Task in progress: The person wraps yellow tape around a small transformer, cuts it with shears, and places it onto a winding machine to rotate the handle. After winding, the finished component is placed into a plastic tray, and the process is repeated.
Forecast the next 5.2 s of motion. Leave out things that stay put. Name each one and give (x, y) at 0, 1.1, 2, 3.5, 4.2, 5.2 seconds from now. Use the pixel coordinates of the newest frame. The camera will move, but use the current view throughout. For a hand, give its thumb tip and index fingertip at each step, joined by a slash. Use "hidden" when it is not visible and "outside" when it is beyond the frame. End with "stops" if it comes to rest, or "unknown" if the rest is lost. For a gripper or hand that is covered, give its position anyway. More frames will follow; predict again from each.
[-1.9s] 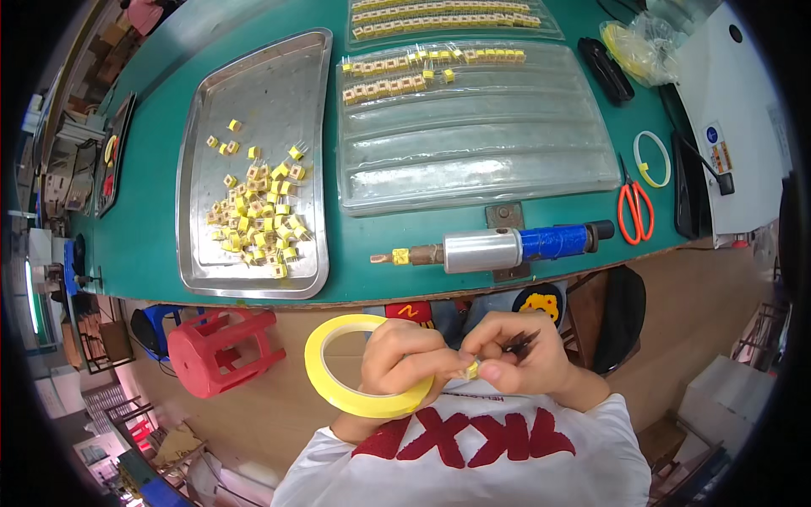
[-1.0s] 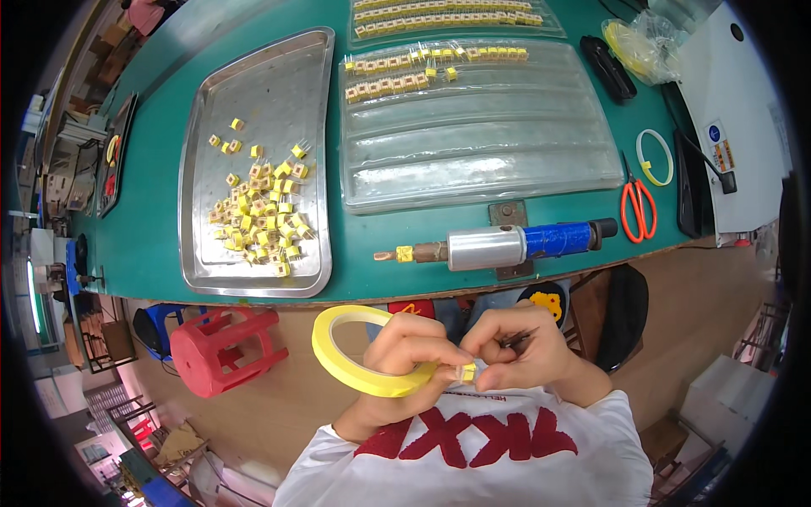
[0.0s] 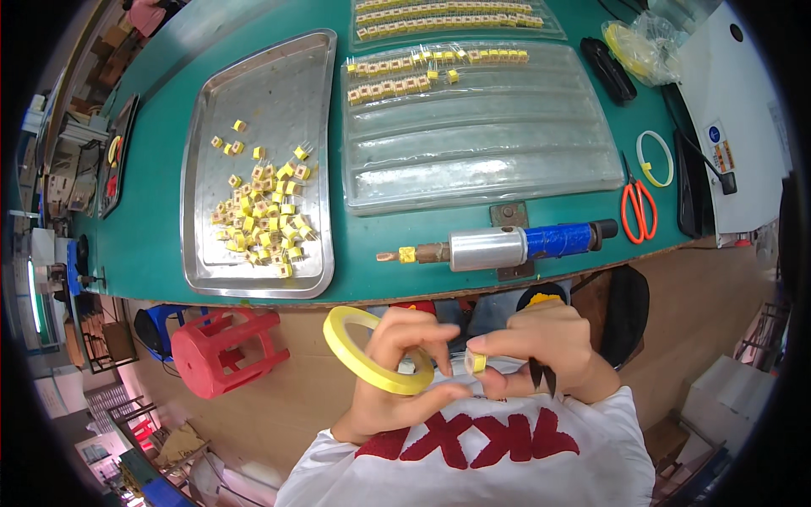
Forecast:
yellow tape roll: (378, 351) (376, 364) (370, 352) (368, 360) (349, 346) (314, 271)
small black shears: (541, 373) (521, 347) (529, 349) (514, 344) (503, 335) (565, 319)
small yellow transformer: (475, 363) (475, 376) (465, 372) (474, 370) (442, 369) (385, 256)
left hand: (470, 373)/(444, 327) (470, 373)/(465, 359) (463, 368)/(451, 353) (465, 363)/(460, 354) (444, 362)/(435, 349) (408, 256)/(392, 237)
right hand: (477, 368)/(477, 340) (485, 379)/(476, 351) (478, 379)/(465, 348) (485, 388)/(475, 354) (465, 374)/(446, 345) (521, 329)/(512, 308)

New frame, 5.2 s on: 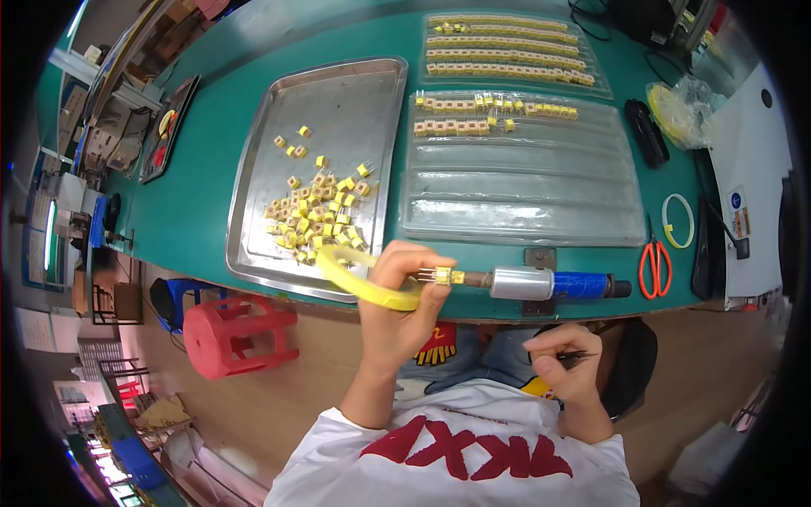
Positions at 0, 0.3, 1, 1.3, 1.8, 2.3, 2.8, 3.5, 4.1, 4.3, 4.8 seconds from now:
yellow tape roll: (369, 278) (377, 312) (416, 349) (458, 351) (466, 306) (467, 305) (462, 310) (466, 300) (470, 297) (453, 308) (453, 326)
small black shears: (574, 357) (544, 368) (508, 401) (509, 387) (505, 266) (511, 251) (474, 236) (523, 276) (518, 263) (587, 285) (684, 318)
black winding machine crank handle: (621, 289) (621, 289) (621, 289) (621, 289) hidden hidden hidden hidden hidden (630, 283) (642, 313)
left hand: (453, 280)/(442, 262) (453, 323)/(444, 307) (469, 380)/(468, 364) (470, 394)/(475, 369) (451, 323)/(478, 359) (455, 322)/(476, 356) (456, 325)/(476, 354) (464, 332)/(487, 342) (463, 325)/(477, 352) (457, 346)/(467, 363) (451, 353)/(457, 374)
right hand: (535, 361)/(530, 341) (498, 366)/(494, 342) (461, 383)/(457, 370) (467, 374)/(466, 361) (462, 282)/(468, 270) (472, 277)/(476, 266) (459, 283)/(469, 281) (476, 299)/(466, 281) (481, 273)/(476, 263) (617, 248)/(624, 245) (689, 313)/(683, 302)

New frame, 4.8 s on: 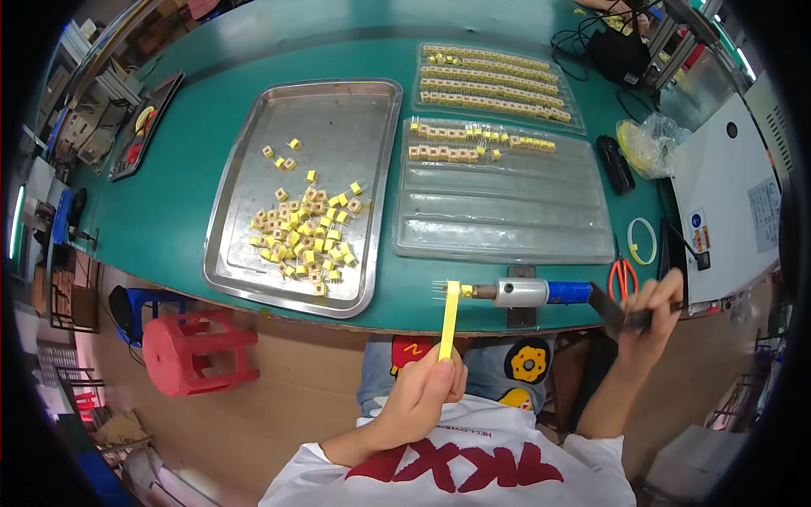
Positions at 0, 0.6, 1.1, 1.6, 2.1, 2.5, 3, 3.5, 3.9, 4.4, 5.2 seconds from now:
yellow tape roll: (447, 336) (442, 339) (446, 327) (446, 319) (440, 341) (440, 330) (443, 320) (440, 327) (443, 330) (443, 318) (447, 317)
small black shears: (656, 314) (619, 325) (654, 250) (662, 239) (611, 283) (649, 326) (611, 294) (615, 278) (618, 265) (655, 312) (634, 250)
black winding machine crank handle: (618, 314) (585, 327) (613, 242) (616, 249) (600, 285) (616, 322) (600, 293) (583, 280) (586, 258) (619, 308) (593, 245)
left hand: (450, 361)/(453, 382) (446, 374)/(450, 393) (449, 351)/(453, 375) (445, 337)/(451, 366) (446, 373)/(451, 388) (443, 355)/(448, 375) (447, 336)/(450, 365) (443, 350)/(449, 376) (446, 359)/(452, 380) (445, 338)/(450, 361) (448, 335)/(453, 364)
right hand: (662, 308)/(654, 302) (598, 323)/(612, 317) (622, 247)/(632, 233) (648, 249)/(647, 242) (584, 302)/(599, 284) (642, 355)/(647, 315) (586, 294)/(595, 286) (588, 305)/(597, 284) (594, 261)/(601, 249) (654, 326)/(653, 293) (612, 238)/(612, 230)

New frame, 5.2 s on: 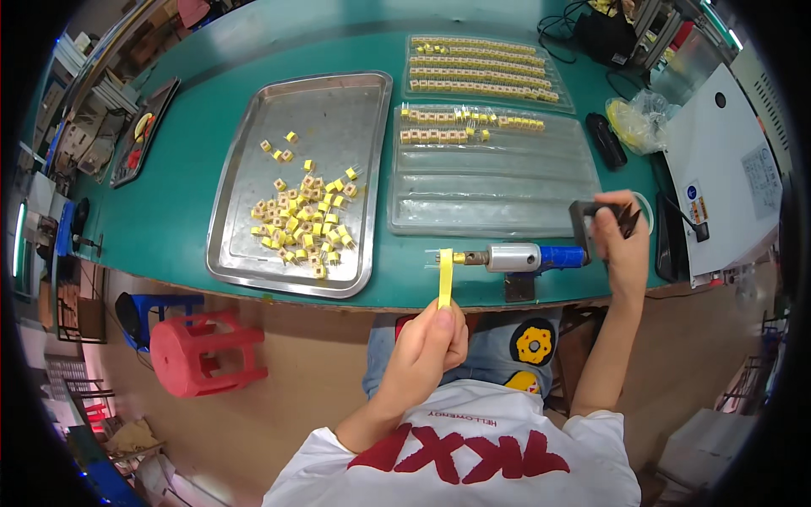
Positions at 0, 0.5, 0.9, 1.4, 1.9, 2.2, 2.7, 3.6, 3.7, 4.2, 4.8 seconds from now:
yellow tape roll: (445, 292) (447, 279) (444, 302) (445, 304) (444, 303) (361, 252) (244, 233) (460, 336) (453, 337) (440, 341) (398, 343)
small black shears: (627, 221) (625, 311) (577, 301) (484, 281) (468, 279) (499, 288) (514, 331) (534, 406) (532, 393) (538, 364) (510, 352)
small yellow transformer: (445, 259) (445, 259) (445, 259) (445, 259) (445, 259) (445, 259) (272, 241) hidden hidden hidden hidden
small yellow transformer: (485, 134) (485, 134) (485, 134) (485, 134) (485, 134) (485, 134) (485, 134) (493, 361) (490, 366) (475, 384) (473, 378)
black winding machine crank handle: (585, 215) (594, 304) (581, 288) hidden hidden hidden (595, 263) stops
left hand: (446, 309)/(453, 339) (446, 289)/(453, 324) (432, 281)/(459, 319) (435, 280)/(457, 321) (436, 286)/(455, 324) (424, 281)/(416, 264) (286, 241)/(284, 238) (470, 382)/(491, 357) (467, 385)/(482, 359) (478, 401)/(472, 371) (473, 372)/(464, 361)
right hand: (604, 209)/(604, 202) (610, 307)/(614, 291) (597, 277)/(601, 280) (513, 293)/(500, 276) (497, 301)/(479, 280) (519, 313)/(516, 280) (570, 133)/(561, 107) (519, 379)/(481, 365) (504, 377)/(476, 358) (486, 394)/(481, 367) (483, 376)/(473, 359)

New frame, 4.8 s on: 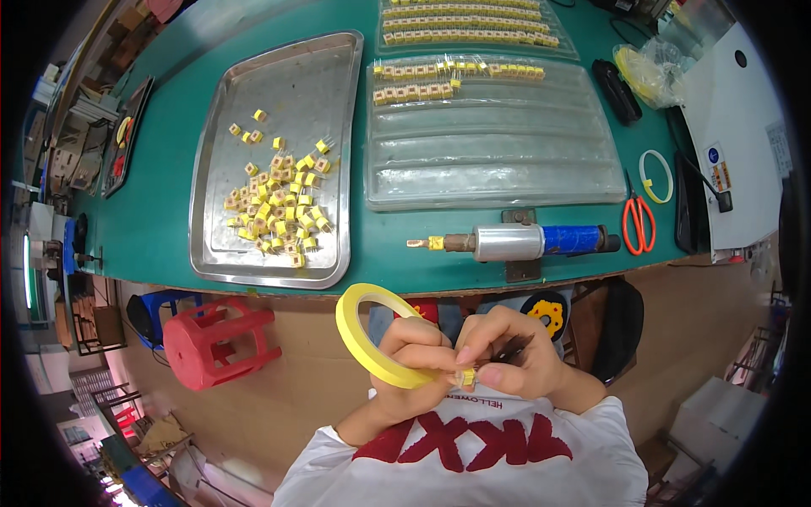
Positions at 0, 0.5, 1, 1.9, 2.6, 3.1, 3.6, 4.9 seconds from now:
yellow tape roll: (385, 336) (378, 346) (392, 328) (369, 340) (406, 323) (376, 334) (369, 341) (373, 327)
small black shears: (509, 349) (508, 346) (511, 339) (506, 345) (526, 350) (509, 338) (506, 345) (504, 328)
small yellow transformer: (466, 378) (470, 373) (464, 373) (459, 360) (458, 376) (465, 367) (466, 365) (461, 358)
left hand: (471, 364)/(458, 356) (466, 364)/(459, 358) (473, 366)/(457, 350) (460, 353)/(444, 344) (469, 383)/(463, 354) (471, 366)/(452, 354) (462, 359)/(455, 350) (465, 356)/(447, 343)
right hand: (478, 376)/(467, 356) (476, 376)/(469, 356) (473, 387)/(464, 352) (469, 372)/(457, 345) (477, 378)/(467, 360) (474, 370)/(470, 346) (474, 367)/(467, 344) (471, 365)/(469, 335)

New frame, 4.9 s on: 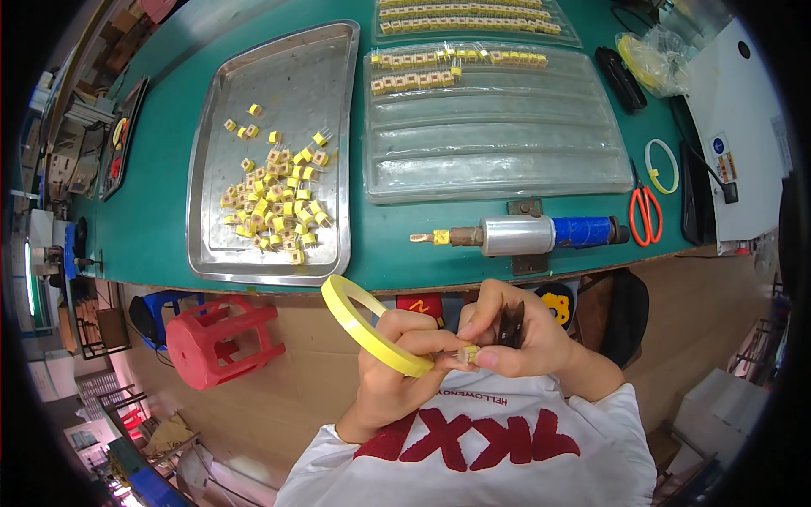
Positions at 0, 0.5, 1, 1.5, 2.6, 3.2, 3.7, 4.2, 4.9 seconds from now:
yellow tape roll: (375, 326) (373, 319) (362, 313) (340, 237) (359, 254) (395, 301) (398, 303) (390, 297) (403, 296)
small black shears: (511, 324) (515, 345) (504, 324) (560, 313) (531, 329) (516, 381) (520, 362) (530, 367) (514, 365)
small yellow transformer: (468, 356) (460, 359) (451, 349) (404, 246) (428, 238) stops
left hand: (471, 354)/(452, 340) (458, 353)/(446, 340) (456, 343)/(442, 327) (423, 248)/(407, 233) (452, 284)/(420, 238) (463, 333)/(464, 300) (460, 327)/(464, 300) (453, 325)/(451, 293) (459, 336)/(463, 300)
right hand: (478, 363)/(475, 332) (472, 373)/(458, 342) (468, 370)/(448, 333) (523, 319)/(515, 303) (476, 316)/(471, 297) (455, 344)/(447, 316) (471, 333)/(473, 321) (483, 340)/(465, 316) (468, 326)/(465, 313)

